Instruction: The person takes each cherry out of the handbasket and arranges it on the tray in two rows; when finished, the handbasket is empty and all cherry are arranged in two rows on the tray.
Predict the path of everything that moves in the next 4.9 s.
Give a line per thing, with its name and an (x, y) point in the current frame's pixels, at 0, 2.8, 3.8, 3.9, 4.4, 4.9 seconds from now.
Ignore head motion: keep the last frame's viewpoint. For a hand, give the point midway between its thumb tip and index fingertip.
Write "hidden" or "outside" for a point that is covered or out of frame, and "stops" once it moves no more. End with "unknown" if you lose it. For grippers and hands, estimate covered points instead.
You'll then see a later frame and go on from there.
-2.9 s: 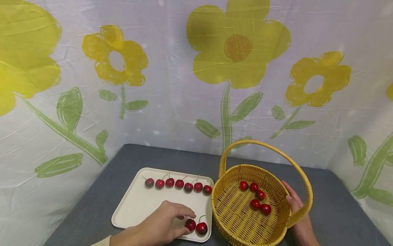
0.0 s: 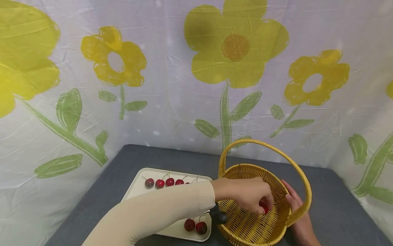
red cherry: (263, 208) (179, 224) stops
left hand: (260, 211) (178, 217) (242, 192) (249, 192) (266, 199) (262, 207)

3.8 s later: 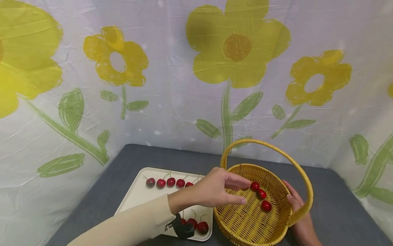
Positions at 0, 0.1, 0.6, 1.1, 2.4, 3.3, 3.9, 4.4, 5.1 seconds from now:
red cherry: (266, 206) (266, 206) (266, 206) hidden (227, 213) (166, 218) (170, 222) stops
left hand: (244, 192) (250, 192) (268, 199) (264, 207) (225, 212) (165, 218) (170, 222) (171, 218) (208, 194)

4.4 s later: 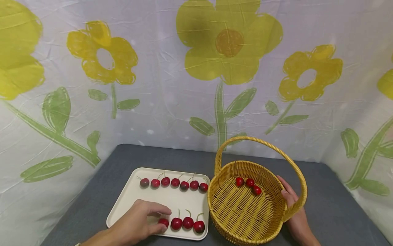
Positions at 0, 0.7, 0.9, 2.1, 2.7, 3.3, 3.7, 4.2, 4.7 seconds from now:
red cherry: (257, 190) (257, 190) (257, 190) hidden (262, 194) (216, 217) (169, 223) (146, 224) (153, 224)
left hand: (167, 219) (203, 193) (225, 195) (250, 194) (262, 201) (215, 216) (168, 221) (147, 224) (153, 223)

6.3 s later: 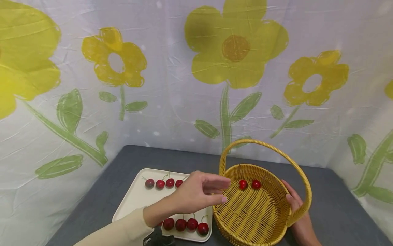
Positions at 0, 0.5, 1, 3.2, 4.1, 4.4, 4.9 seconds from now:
red cherry: (243, 184) hidden hidden (149, 208) (144, 218) (148, 219) (148, 219)
left hand: (224, 189) (246, 186) (242, 187) (149, 207) (144, 219) (148, 220) (147, 214)

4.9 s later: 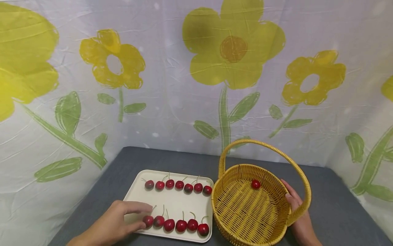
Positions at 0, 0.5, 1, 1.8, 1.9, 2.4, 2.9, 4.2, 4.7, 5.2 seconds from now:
red cherry: (255, 184) (255, 184) (255, 184) (263, 192) (264, 193) (268, 198) (270, 197) (142, 207) (133, 218) (136, 220)
left hand: (147, 216) (183, 199) (242, 186) (252, 185) (253, 187) (261, 199) (267, 197) (145, 207) (134, 218) (138, 219)

